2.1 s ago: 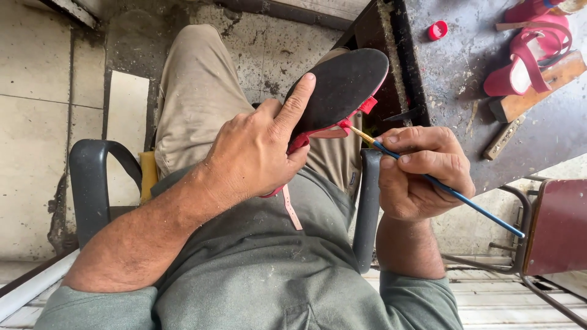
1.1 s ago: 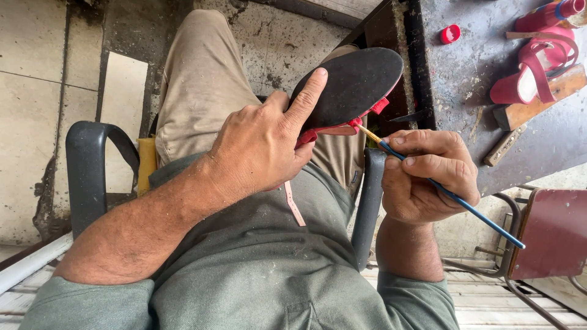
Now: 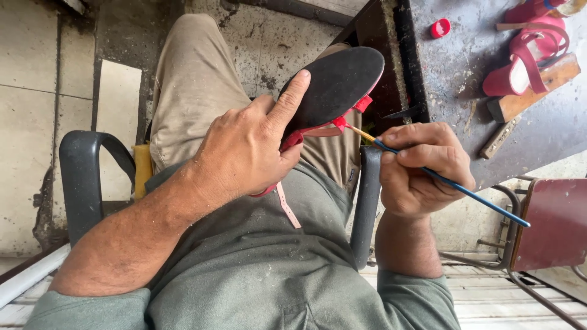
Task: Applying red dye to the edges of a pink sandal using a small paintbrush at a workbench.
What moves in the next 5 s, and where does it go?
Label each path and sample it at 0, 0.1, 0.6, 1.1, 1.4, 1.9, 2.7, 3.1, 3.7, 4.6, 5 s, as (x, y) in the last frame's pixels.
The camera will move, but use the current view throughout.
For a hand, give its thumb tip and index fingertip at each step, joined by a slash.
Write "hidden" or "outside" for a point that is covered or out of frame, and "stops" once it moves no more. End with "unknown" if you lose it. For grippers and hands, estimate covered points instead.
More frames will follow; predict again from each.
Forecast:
pink heeled sandal with black sole: (310, 112) (310, 112) (310, 112) (308, 111) (310, 113) (308, 114) (292, 137) (293, 141) (284, 128) (275, 58) (292, 57)
small blue paintbrush: (438, 177) (441, 179) (434, 186) (434, 182) (427, 181) (415, 187) (447, 181) (444, 188) (526, 104) (496, 37) (447, 71)
left hand: (298, 142)/(303, 71) (298, 143)/(303, 70) (296, 142)/(303, 70) (297, 142)/(301, 71) (297, 144)/(303, 73) (295, 143)/(302, 75) (300, 166)/(313, 103) (302, 174)/(317, 114) (281, 142)/(282, 125) (289, 80)/(277, 53) (306, 82)/(302, 45)
right hand: (390, 150)/(402, 160) (393, 152)/(406, 162) (383, 156)/(398, 165) (385, 150)/(398, 159) (379, 151)/(392, 160) (368, 153)/(379, 164) (383, 154)/(397, 164) (378, 160)/(388, 171) (487, 84)/(500, 89) (478, 30)/(479, 24) (395, 59)/(412, 65)

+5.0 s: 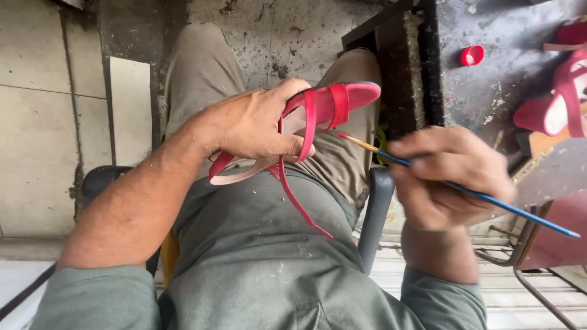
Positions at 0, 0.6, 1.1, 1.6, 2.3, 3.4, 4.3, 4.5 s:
pink heeled sandal with black sole: (298, 119) (324, 110) (346, 70) (312, 69) (312, 95) (320, 179) (314, 152) (313, 151)
small blue paintbrush: (457, 186) (491, 147) (539, 63) (467, 119) (427, 210) (402, 163) (533, 117) (466, 207)
left hand: (311, 155)/(310, 98) (336, 151)/(331, 88) (361, 109)/(333, 57) (319, 114)/(307, 23) (307, 131)/(317, 38) (292, 197)/(311, 141) (294, 171)/(309, 111) (306, 186)/(308, 109)
right hand: (404, 158)/(422, 168) (414, 128)/(427, 139) (437, 69)/(454, 80) (395, 103)/(408, 111) (376, 166)/(390, 184) (347, 178)/(351, 176) (503, 104)/(493, 102) (517, 234)/(474, 210)

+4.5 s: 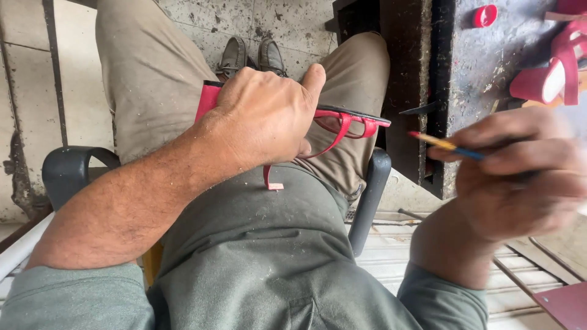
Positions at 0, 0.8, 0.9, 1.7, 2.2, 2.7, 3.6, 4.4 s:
pink heeled sandal with black sole: (319, 116) (324, 175) (327, 181) (331, 125) (287, 89) (277, 107) (310, 134) (316, 162)
small blue paintbrush: (504, 163) (465, 275) (448, 289) (465, 177) (564, 54) (567, 37) (430, 171) (433, 218)
left hand: (311, 155)/(315, 67) (318, 215)/(321, 149) (317, 227)/(327, 153) (327, 164)/(332, 109) (289, 108)/(295, 86) (278, 127)/(272, 107) (313, 163)/(300, 117) (316, 196)/(303, 148)
right hand: (570, 186)/(509, 167) (392, 233)/(398, 247) (382, 243)/(387, 260) (393, 165)/(394, 174) (529, 36)/(536, 33) (525, 18)/(534, 18) (369, 153)/(384, 161) (379, 195)/(389, 205)

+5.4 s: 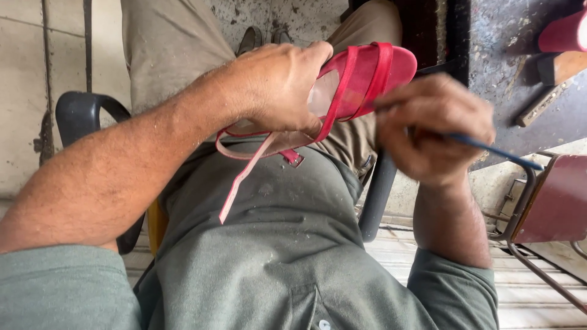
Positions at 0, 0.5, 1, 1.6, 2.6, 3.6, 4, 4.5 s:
pink heeled sandal with black sole: (323, 94) (323, 99) (325, 101) (323, 97) (290, 48) (324, 54) (330, 89) (331, 93)
small blue paintbrush: (448, 136) (453, 128) (448, 143) (455, 140) outside (480, 103) (498, 160) (466, 152)
left hand: (314, 128)/(311, 80) (317, 131)/(318, 79) (320, 134)/(314, 82) (324, 134)/(328, 62) (285, 67)/(286, 57) (312, 83)/(348, 45) (312, 125)/(354, 74) (312, 125)/(353, 73)
right hand: (382, 105)/(390, 119) (389, 127)/(396, 132) (379, 125)/(388, 135) (392, 127)/(397, 132) outside (407, 88)/(424, 95) (406, 129)/(424, 142) (398, 126)/(419, 140)

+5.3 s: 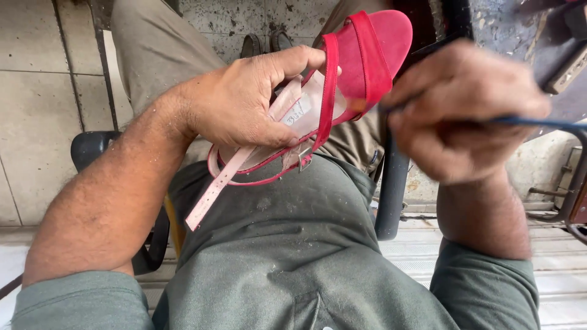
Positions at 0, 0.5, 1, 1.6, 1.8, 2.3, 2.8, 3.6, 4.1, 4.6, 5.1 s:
pink heeled sandal with black sole: (315, 96) (307, 96) (308, 98) (313, 110) (312, 113) (315, 116) (321, 119) (281, 55) (281, 84) (278, 69) (277, 90)
small blue paintbrush: (477, 118) (433, 172) (452, 153) (470, 158) (472, 155) (495, 120) (495, 108) outside outside outside (380, 117)
left hand: (292, 138)/(328, 78) (295, 143)/(326, 69) (296, 154)/(325, 76) (295, 171)/(335, 86) (296, 171)/(335, 89) (292, 177)/(333, 94) (296, 177)/(335, 97) (275, 75)/(283, 33) (272, 108)/(281, 87) (277, 115)/(274, 86) (266, 121)/(289, 84)
right hand: (387, 110)/(406, 116) (365, 146)/(377, 157) (367, 130)/(382, 142) (391, 128)/(400, 145) (391, 137)/(403, 144) (408, 108)/(422, 116) (402, 114)/(409, 129) outside outside (543, 27)/(517, 39) (330, 113)/(344, 116)

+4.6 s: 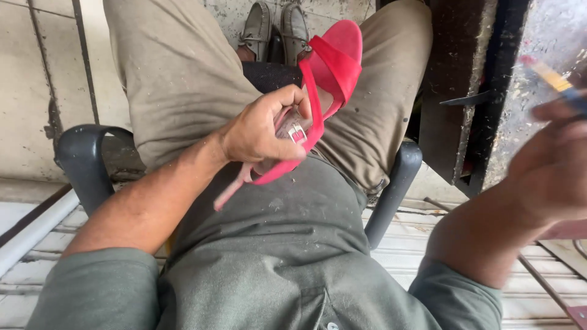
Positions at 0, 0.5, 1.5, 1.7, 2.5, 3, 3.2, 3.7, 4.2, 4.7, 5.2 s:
pink heeled sandal with black sole: (312, 103) (314, 141) (323, 189) (324, 198) (329, 189) (329, 191) (331, 196) (338, 199) (321, 167) (315, 125) (310, 80)
small blue paintbrush: (572, 95) (426, 220) (447, 290) (453, 289) (450, 300) (466, 309) (484, 304) (509, 269) outside outside hidden
left hand: (304, 154)/(303, 119) (297, 170)/(328, 136) (304, 233)/(338, 179) (304, 245)/(349, 176) (314, 235)/(347, 186) (309, 242)/(334, 185) (309, 248)/(335, 190) (313, 256)/(338, 192) (294, 231)/(315, 162) (297, 148)/(315, 130) (307, 113)/(306, 82)
right hand: (586, 138)/(557, 138) (373, 194)/(388, 205) (377, 254)/(387, 267) (385, 257)/(391, 269) (381, 243)/(386, 261) (393, 266)/(395, 283) (404, 254)/(408, 276) (418, 215)/(427, 234) outside outside unknown

